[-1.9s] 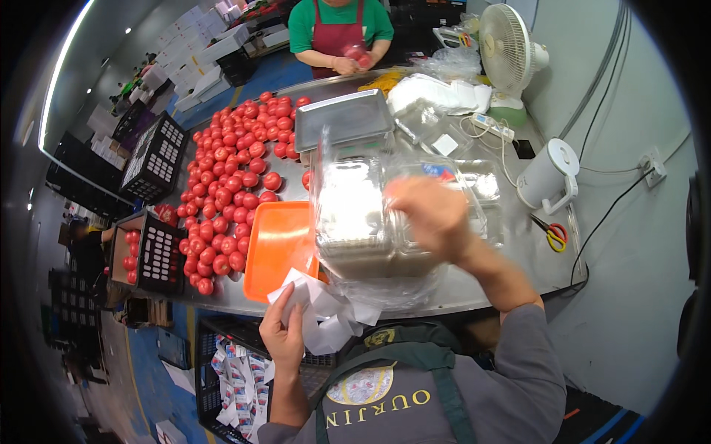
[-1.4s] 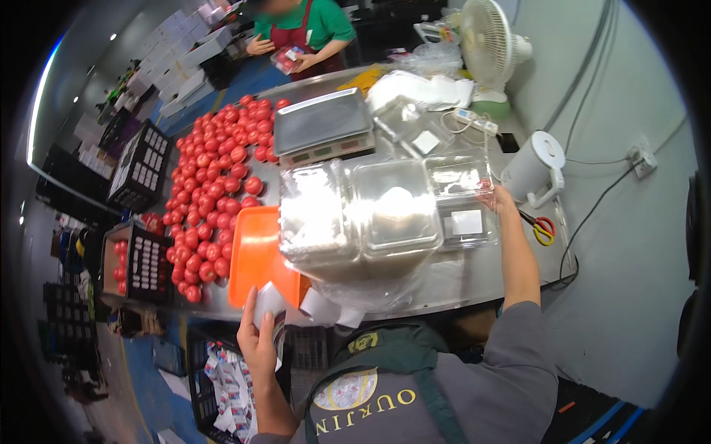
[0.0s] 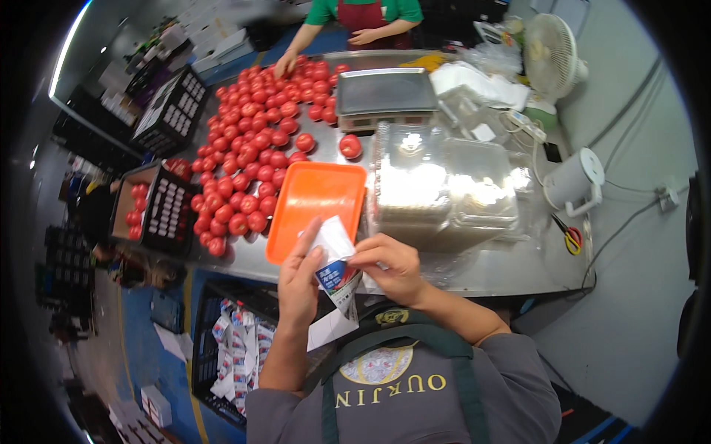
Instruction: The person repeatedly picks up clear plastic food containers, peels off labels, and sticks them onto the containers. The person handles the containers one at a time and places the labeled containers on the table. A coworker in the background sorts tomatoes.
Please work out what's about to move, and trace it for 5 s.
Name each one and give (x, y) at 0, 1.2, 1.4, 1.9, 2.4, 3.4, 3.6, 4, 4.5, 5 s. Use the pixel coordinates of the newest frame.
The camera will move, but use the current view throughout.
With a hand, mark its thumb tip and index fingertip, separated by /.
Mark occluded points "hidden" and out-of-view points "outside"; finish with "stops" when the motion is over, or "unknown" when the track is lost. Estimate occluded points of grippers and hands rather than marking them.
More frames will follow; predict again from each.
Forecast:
white strip of label backing paper: (337, 250) (331, 268) (339, 267) (360, 267) (353, 266) (336, 261) (334, 257) (338, 257) (330, 263) (335, 274)
clear plastic clamshell container: (447, 175) (447, 175) (447, 175) (476, 172) (502, 196) hidden hidden hidden (529, 197) (529, 197)
blue, red and white product label: (337, 281) (472, 177) (467, 172) (494, 171) (502, 217) hidden hidden hidden hidden (522, 217)
blue, red and white product label: hidden hidden hidden hidden hidden (349, 293) (351, 278) (354, 285) (360, 304) (494, 177)
left hand: (318, 248)/(317, 218) (340, 269)/(338, 252) (347, 269)/(343, 249) (361, 267)/(357, 248) (356, 276)/(346, 249) (337, 257)/(340, 231) (343, 250)/(346, 224) (341, 251)/(345, 223) (327, 256)/(314, 226) (342, 266)/(335, 244)
right hand: (359, 264)/(354, 259) (482, 179)/(491, 161) (462, 189)/(469, 163) (471, 188)/(472, 180) (530, 181)/(528, 182) (367, 269)/(360, 254) (371, 266)/(363, 250) (372, 265)/(365, 252) (398, 314)/(391, 312) (505, 158)/(503, 154)

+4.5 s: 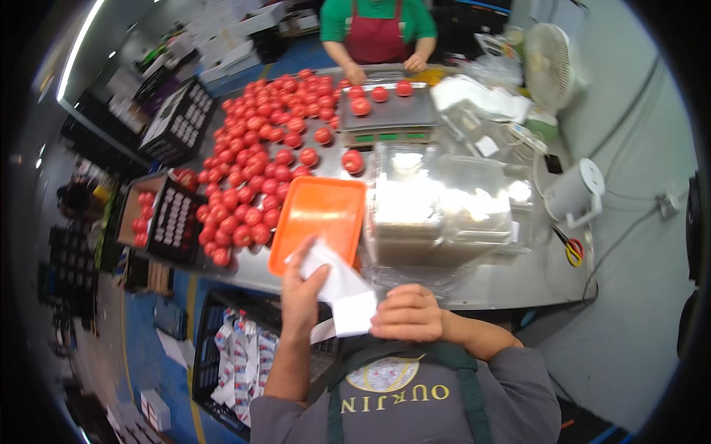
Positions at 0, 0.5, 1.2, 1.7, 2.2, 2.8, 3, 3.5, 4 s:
white strip of label backing paper: (329, 275) (334, 286) (335, 286) (351, 277) (354, 285) (340, 276) (332, 272) (293, 290) (310, 276)
clear plastic clamshell container: (442, 191) (442, 191) (442, 191) (442, 192) (516, 209) (522, 202) stops
blue, red and white product label: (354, 314) (490, 191) (483, 187) (492, 189) (519, 226) (515, 232) (512, 237) hidden hidden
blue, red and white product label: hidden hidden hidden hidden hidden hidden (338, 307) (310, 302) (314, 299)
left hand: (326, 269)/(314, 239) (340, 278)/(334, 257) (344, 284)/(342, 266) (359, 281)/(360, 268) (352, 286)/(348, 266) (348, 275)/(326, 248) (337, 272)/(317, 244) (295, 287)/(297, 264) (291, 268)/(300, 251)
right hand: (392, 324)/(385, 322) (500, 173)/(498, 168) (480, 188)/(488, 165) (433, 224)/(432, 213) (547, 179)/(542, 182) (478, 246)/(472, 232) (368, 301)/(356, 268) (319, 291)/(310, 278) (332, 290)/(326, 290)

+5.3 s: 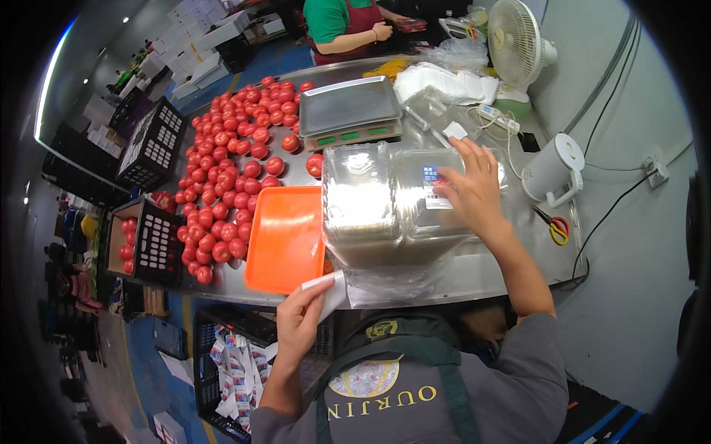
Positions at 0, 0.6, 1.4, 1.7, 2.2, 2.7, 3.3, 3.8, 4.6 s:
white strip of label backing paper: (329, 293) (311, 274) (322, 286) (315, 294) (305, 293) (295, 294) (292, 286) (290, 286) (310, 290)
clear plastic clamshell container: (397, 192) (401, 198) (477, 199) stops
clear plastic clamshell container: hidden hidden (390, 197) (390, 197) (390, 197) (390, 197) (390, 197) (390, 197) (506, 142)
blue, red and white product label: (439, 186) (451, 182) (487, 218) stops
blue, red and white product label: hidden hidden (327, 301) (324, 305) (310, 316) (420, 258) (439, 187) (436, 188) (506, 170)
left hand: (324, 298)/(326, 277) (317, 289)/(313, 266) (317, 277)/(318, 258) (306, 283)/(306, 260) (286, 292)/(292, 269) (289, 287)/(279, 261) (302, 297)/(299, 278) (306, 295)/(293, 277) (300, 296)/(294, 271)
right hand: (432, 194)/(435, 165) (406, 209)/(400, 204) (503, 167)/(498, 168) (338, 295)/(325, 268) (322, 300)/(313, 296) (444, 222)/(440, 221) (442, 172)/(444, 163) (429, 219)/(436, 164) (543, 121)/(538, 121)

